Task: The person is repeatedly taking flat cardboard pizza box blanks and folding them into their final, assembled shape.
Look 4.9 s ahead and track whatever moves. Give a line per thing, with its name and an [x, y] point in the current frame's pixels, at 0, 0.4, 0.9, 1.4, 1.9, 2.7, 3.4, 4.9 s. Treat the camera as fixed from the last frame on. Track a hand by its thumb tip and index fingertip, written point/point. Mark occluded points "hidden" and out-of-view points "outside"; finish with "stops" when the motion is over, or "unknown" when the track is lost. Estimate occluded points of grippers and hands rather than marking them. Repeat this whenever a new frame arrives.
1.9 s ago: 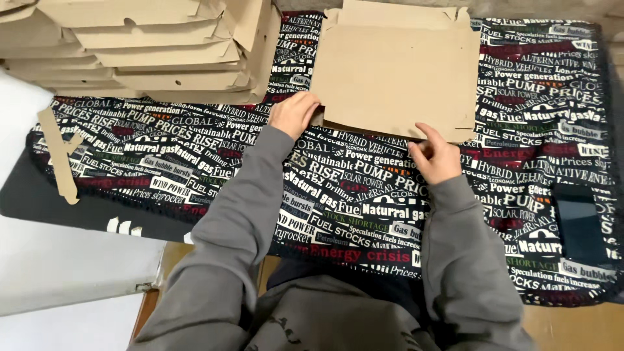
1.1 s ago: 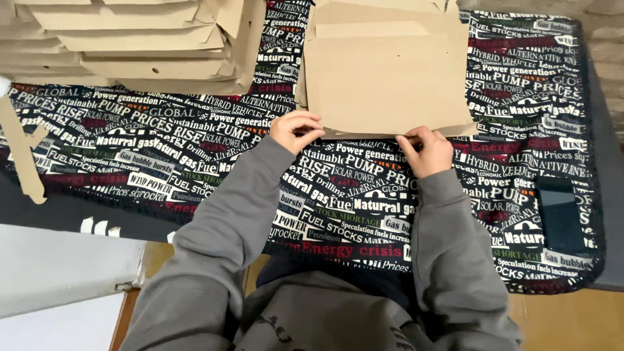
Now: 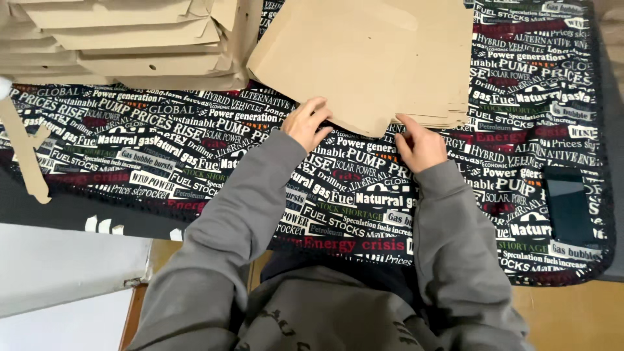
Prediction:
brown cardboard pizza box blank: [341, 59] [362, 72] [367, 74] [368, 76] [347, 65] [352, 79] [366, 65] outside
left hand: [328, 128]/[330, 113] [340, 149]/[326, 124] [355, 153]/[346, 152] [356, 154]/[355, 137] [274, 104]/[279, 88] [344, 154]/[323, 131] [330, 138]/[331, 136] [313, 82]/[305, 81]
right hand: [398, 137]/[398, 117] [382, 144]/[386, 130] [374, 140]/[384, 138] [370, 144]/[378, 142] [413, 122]/[410, 114] [385, 140]/[386, 128] [381, 141]/[387, 123] [380, 147]/[383, 137]

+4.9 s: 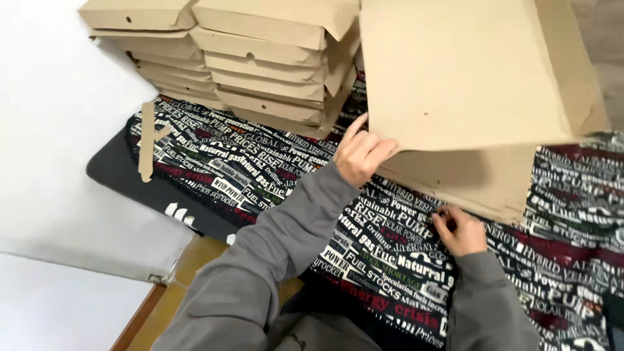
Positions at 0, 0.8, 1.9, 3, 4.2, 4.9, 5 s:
brown cardboard pizza box blank: [468, 63] [313, 28] hidden hidden hidden hidden hidden
brown cardboard pizza box blank: [463, 171] [463, 171] [468, 156] [445, 145] [459, 166] [464, 172] [462, 172]
left hand: [399, 146]/[393, 143] [357, 64]/[362, 48] [390, 190]/[391, 187] [352, 159]/[356, 146] [371, 203]/[363, 181] [375, 212]/[368, 187] [375, 212]/[368, 187]
right hand: [433, 219]/[437, 211] [430, 220]/[434, 210] [459, 205]/[473, 209] [485, 206]/[484, 202] [523, 213]/[526, 207] [528, 213]/[520, 206] [524, 214]/[515, 206]

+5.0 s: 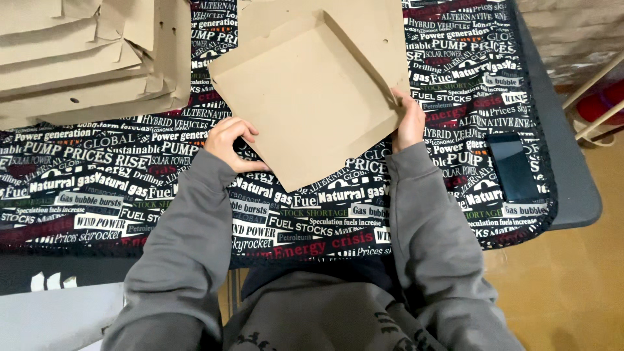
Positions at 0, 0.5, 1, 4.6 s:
brown cardboard pizza box blank: [307, 98] [308, 98] [313, 99] [321, 48]
left hand: [271, 165]/[251, 142] [272, 168]/[253, 144] [280, 176]/[262, 148] unknown

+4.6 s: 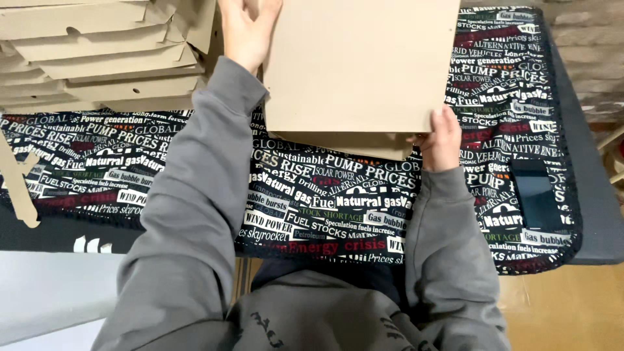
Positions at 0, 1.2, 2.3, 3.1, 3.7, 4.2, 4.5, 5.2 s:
brown cardboard pizza box blank: [359, 59] [345, 81] [335, 93] [328, 78] [341, 79] [315, 119] [299, 134] [300, 144]
right hand: [447, 111]/[428, 99] [415, 123]/[416, 123] [376, 156]/[393, 157] [392, 135]/[400, 128] [404, 127]/[409, 110] [397, 118]/[399, 110] [384, 129]/[383, 123] [381, 126]/[385, 123]

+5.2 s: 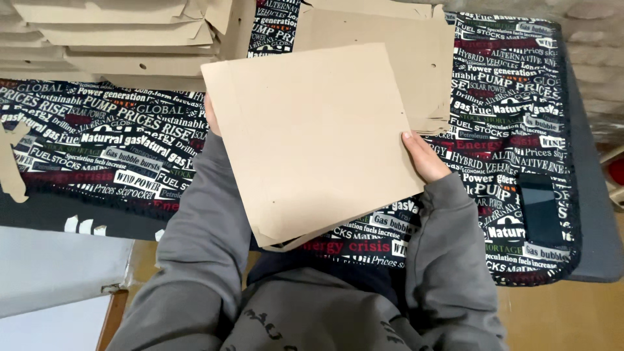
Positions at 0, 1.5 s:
brown cardboard pizza box blank: [314, 141] [366, 86]
left hand: [210, 81]/[237, 58] [278, 102]/[278, 81]
right hand: [396, 130]/[398, 127] [430, 122]/[436, 108]

